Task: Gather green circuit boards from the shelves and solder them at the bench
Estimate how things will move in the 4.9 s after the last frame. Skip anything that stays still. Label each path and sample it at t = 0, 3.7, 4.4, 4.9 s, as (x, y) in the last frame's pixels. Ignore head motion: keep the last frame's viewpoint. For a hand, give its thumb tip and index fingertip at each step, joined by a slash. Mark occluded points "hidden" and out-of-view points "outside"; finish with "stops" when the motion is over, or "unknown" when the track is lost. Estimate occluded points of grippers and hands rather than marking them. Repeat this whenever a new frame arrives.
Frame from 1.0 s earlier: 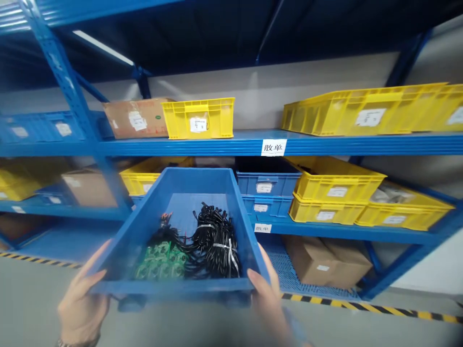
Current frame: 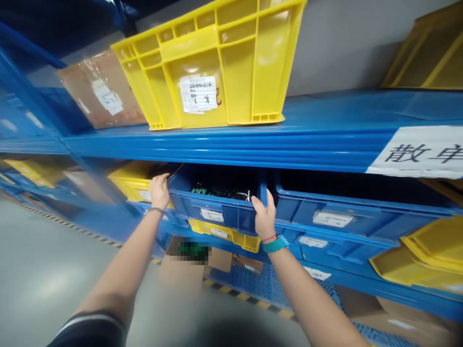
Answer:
blue plastic bin: (217, 198) (228, 193) (217, 203) (212, 235)
left hand: (165, 180)/(170, 176) (135, 327)/(136, 341) (173, 216)/(171, 209) (141, 285)/(145, 275)
right hand: (254, 197)/(263, 187) (267, 212)/(267, 203) (267, 221)/(271, 210) (288, 276)/(292, 257)

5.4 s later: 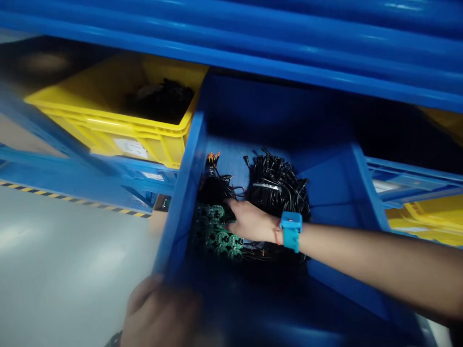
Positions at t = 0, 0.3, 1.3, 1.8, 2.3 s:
blue plastic bin: (271, 212) (267, 211) (289, 214) stops
bunch of green circuit boards: (218, 233) (214, 237) (214, 232) (153, 248) (100, 261)
left hand: (198, 314)/(203, 302) (192, 313)/(201, 305) (201, 251)/(198, 207) unknown
right hand: (226, 229)/(224, 213) (212, 236)/(214, 214) (236, 202)/(224, 201) (227, 246)/(206, 242) (220, 224)/(209, 140)

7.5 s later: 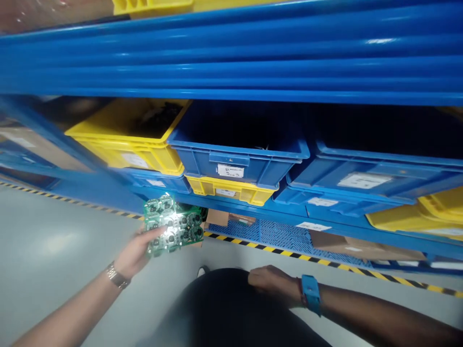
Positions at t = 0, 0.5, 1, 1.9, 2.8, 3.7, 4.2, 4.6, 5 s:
bunch of green circuit boards: (174, 226) (206, 272) (155, 336) outside hidden hidden hidden hidden hidden
left hand: (168, 228)/(169, 217) (201, 274)/(201, 263) (136, 333)/(153, 303) outside unknown
right hand: (256, 281)/(256, 286) (230, 250)/(219, 240) outside/(153, 301) outside unknown

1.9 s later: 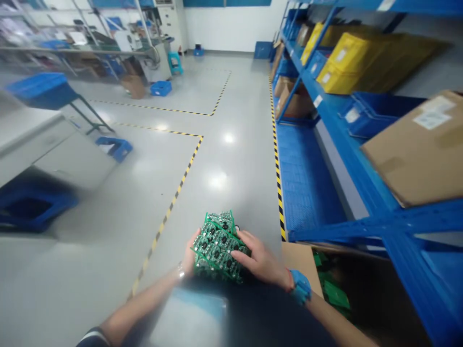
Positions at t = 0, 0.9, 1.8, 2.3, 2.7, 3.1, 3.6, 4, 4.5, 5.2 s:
bunch of green circuit boards: (221, 248) (193, 129) (170, 80) (152, 78) (133, 69) (127, 60) (120, 56) (105, 53) (98, 49) (89, 49)
right hand: (233, 253)/(228, 234) (201, 118)/(201, 119) (175, 75)/(173, 77) (153, 72)/(151, 74) (135, 64)/(134, 64) (129, 59)/(127, 55) (125, 58)/(114, 52) (108, 53)/(99, 46) (103, 49)/(97, 41) (94, 50)/(84, 45)

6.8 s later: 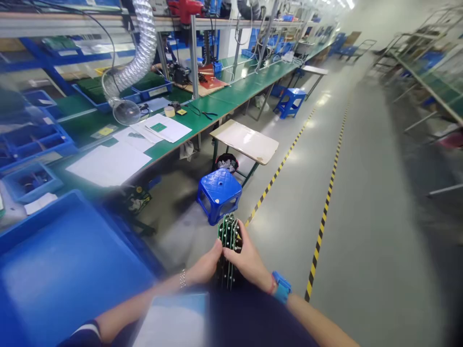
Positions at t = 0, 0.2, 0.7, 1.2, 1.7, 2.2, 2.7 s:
bunch of green circuit boards: (229, 251) (227, 213) (218, 163) (165, 136) (128, 137) (125, 143) (127, 143)
right hand: (226, 248)/(233, 218) (228, 207)/(229, 189) (214, 165)/(210, 154) (165, 135)/(168, 140) (123, 138)/(127, 142) (121, 145)/(122, 148) (123, 145)/(124, 148)

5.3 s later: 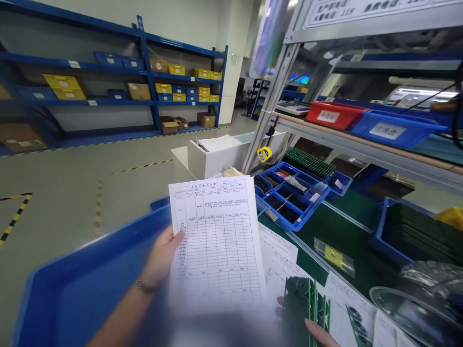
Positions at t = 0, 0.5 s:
printed paper form: (216, 249) (190, 238)
left hand: (186, 231)/(188, 220) (159, 230)/(162, 220)

